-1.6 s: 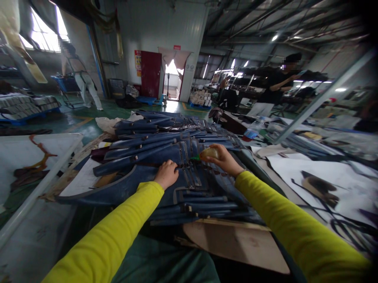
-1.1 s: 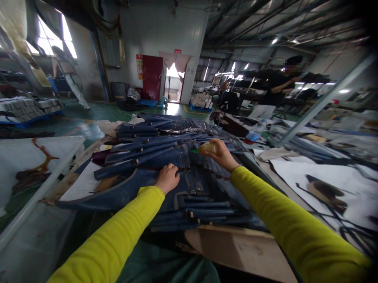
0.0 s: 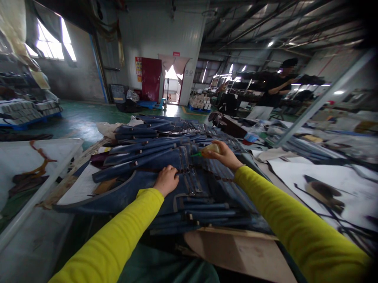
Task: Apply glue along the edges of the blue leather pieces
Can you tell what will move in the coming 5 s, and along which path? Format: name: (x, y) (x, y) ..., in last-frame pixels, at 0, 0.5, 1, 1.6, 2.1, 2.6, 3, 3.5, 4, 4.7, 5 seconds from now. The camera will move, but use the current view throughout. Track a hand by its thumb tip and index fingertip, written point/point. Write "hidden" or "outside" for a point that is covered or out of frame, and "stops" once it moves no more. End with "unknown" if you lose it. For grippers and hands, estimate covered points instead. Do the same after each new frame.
amber glue squeeze bottle with green nozzle: (210, 151) (215, 141) (216, 150) (214, 148) (216, 156) (220, 161) (220, 163) (225, 172) (229, 181) (223, 172) (224, 172)
right hand: (209, 152)/(212, 142) (214, 143)/(220, 134) (215, 148)/(218, 142) (214, 148)/(217, 140) (215, 152)/(217, 147) (219, 157)/(219, 151) (220, 159)/(220, 154) (225, 169)/(223, 161) (230, 177)/(227, 167) (224, 173)/(224, 162) (225, 173)/(225, 162)

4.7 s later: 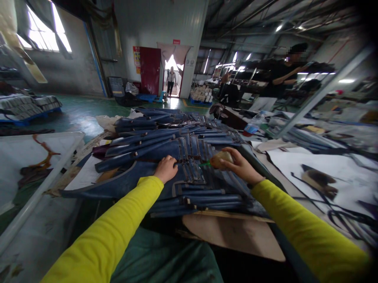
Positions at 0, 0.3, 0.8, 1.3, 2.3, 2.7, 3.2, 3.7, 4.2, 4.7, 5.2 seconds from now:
amber glue squeeze bottle with green nozzle: (221, 160) (222, 160) (218, 157) (216, 153) (212, 134) (213, 142) (220, 138) (220, 142) (222, 147) (224, 151) (226, 155)
right hand: (221, 161)/(222, 151) (222, 161)/(222, 151) (219, 158)/(221, 149) (217, 155)/(220, 145) (211, 136)/(216, 128) (212, 143)/(216, 135) (220, 138)/(225, 131) (220, 141)/(224, 134) (221, 145)/(224, 139) (223, 148)/(224, 143) (225, 151)/(226, 146)

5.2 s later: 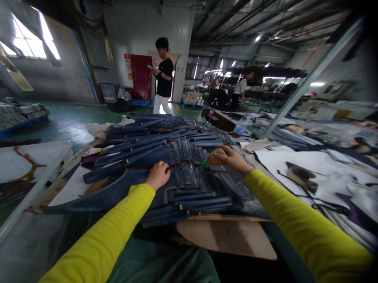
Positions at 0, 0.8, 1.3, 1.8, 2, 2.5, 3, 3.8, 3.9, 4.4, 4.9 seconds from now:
amber glue squeeze bottle with green nozzle: (216, 158) (219, 163) (223, 172) (228, 176) (230, 178) (230, 182) (227, 179) (223, 172) (221, 168) (217, 162) (212, 152)
left hand: (168, 171)/(168, 168) (169, 171)/(168, 168) (169, 171)/(169, 168) (206, 196)/(205, 190) (210, 214)/(213, 203) (208, 213)/(213, 204) (208, 214)/(213, 205) (208, 213)/(214, 203) stops
right hand: (214, 154)/(215, 149) (218, 161)/(218, 154) (222, 167)/(220, 162) (230, 168)/(226, 166) (229, 172)/(226, 167) (230, 177)/(228, 169) (228, 177)/(227, 168) (225, 172)/(224, 162) (222, 168)/(222, 159) (219, 163)/(220, 154) (212, 153)/(215, 145)

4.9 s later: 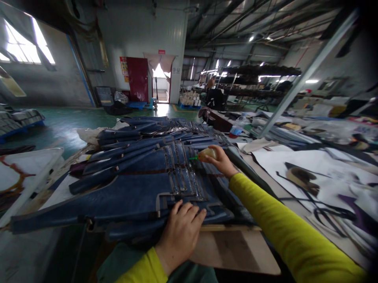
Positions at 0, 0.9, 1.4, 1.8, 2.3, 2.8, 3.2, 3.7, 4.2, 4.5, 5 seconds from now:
amber glue squeeze bottle with green nozzle: (206, 156) (206, 152) (210, 146) (210, 148) (213, 157) (217, 161) (217, 163) (220, 168) (224, 177) (227, 181) (231, 186)
right hand: (206, 157)/(209, 148) (205, 151)/(207, 144) (210, 143)/(214, 137) (209, 146)/(213, 140) (212, 153)/(214, 149) (216, 156)/(216, 153) (216, 159)/(217, 155) (218, 163)/(218, 159) (223, 171)/(221, 166) (226, 176)/(224, 169) (230, 182)/(227, 173)

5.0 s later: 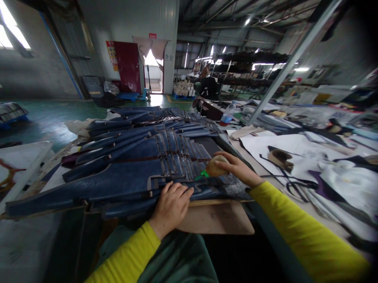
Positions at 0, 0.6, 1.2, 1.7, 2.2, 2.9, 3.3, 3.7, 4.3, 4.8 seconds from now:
amber glue squeeze bottle with green nozzle: (216, 167) (210, 160) (209, 156) (206, 151) (201, 143) (197, 133) (204, 138) (204, 135) (210, 143) (209, 144)
right hand: (216, 162)/(213, 156) (211, 160)/(211, 151) (210, 155)/(210, 146) (207, 152)/(208, 143) (201, 144)/(204, 136) (197, 134)/(200, 127) (203, 136)/(205, 130) (203, 133)/(207, 127) (208, 139)/(209, 136) (208, 140)/(209, 136)

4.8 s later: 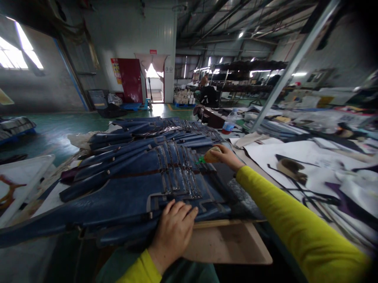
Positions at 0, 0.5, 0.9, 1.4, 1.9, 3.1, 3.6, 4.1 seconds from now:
amber glue squeeze bottle with green nozzle: (211, 156) (216, 160) (218, 162) (228, 177) (233, 182) (224, 175) (220, 168) (212, 162)
right hand: (211, 152)/(212, 147) (216, 156)/(215, 151) (217, 159)/(217, 152) (225, 171)/(222, 165) (232, 177)/(228, 170) (223, 175)/(222, 163) (221, 170)/(222, 158) (213, 163)/(215, 153)

